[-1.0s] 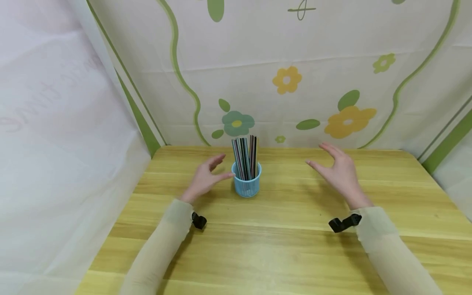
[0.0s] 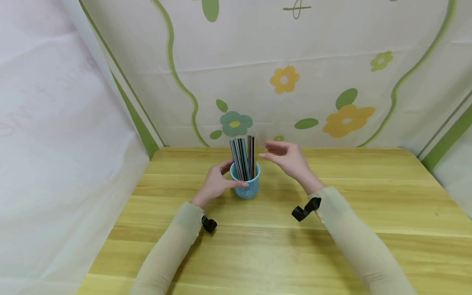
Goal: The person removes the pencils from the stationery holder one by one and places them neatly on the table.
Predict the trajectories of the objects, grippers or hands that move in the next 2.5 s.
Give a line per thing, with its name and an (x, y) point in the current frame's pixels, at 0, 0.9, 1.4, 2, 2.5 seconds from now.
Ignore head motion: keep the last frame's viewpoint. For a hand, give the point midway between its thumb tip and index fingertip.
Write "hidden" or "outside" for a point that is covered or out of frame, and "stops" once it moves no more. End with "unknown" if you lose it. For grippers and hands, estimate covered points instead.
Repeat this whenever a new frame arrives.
yellow pencil: (255, 158) (255, 158) (258, 156) (260, 150) (277, 133)
right hand: (264, 149) (255, 153) (258, 147) (264, 132) (282, 120)

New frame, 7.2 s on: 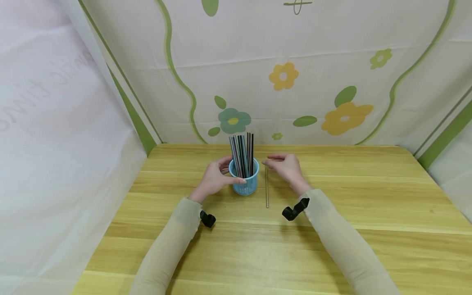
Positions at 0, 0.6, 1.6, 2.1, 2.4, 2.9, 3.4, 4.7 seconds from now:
black pencil: (252, 155) (252, 155) (251, 155) (252, 154) (253, 153) (254, 150) (257, 146) (284, 132)
right hand: (266, 159) (258, 153) (251, 153) (251, 152) (252, 150) (254, 144) (258, 138) (286, 125)

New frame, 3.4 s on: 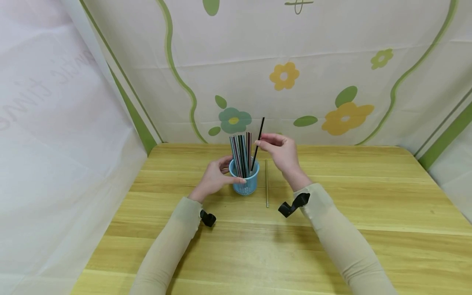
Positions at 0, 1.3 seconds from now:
black pencil: (257, 146) (284, 132)
right hand: (258, 138) (286, 125)

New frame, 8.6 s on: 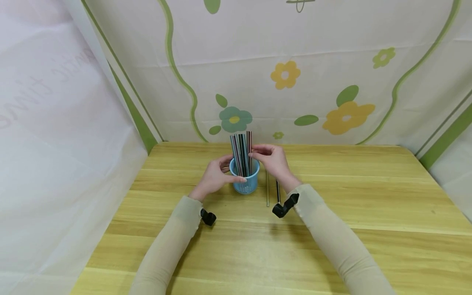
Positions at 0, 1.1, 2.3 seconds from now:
red striped pencil: (251, 153) (255, 149) (269, 138)
right hand: (251, 151) (255, 143) (273, 127)

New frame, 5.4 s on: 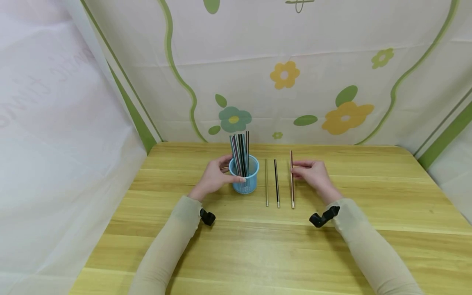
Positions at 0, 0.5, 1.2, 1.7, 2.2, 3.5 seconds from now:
right hand: (293, 167) (291, 170) (289, 172) (288, 172) (288, 172) (280, 153)

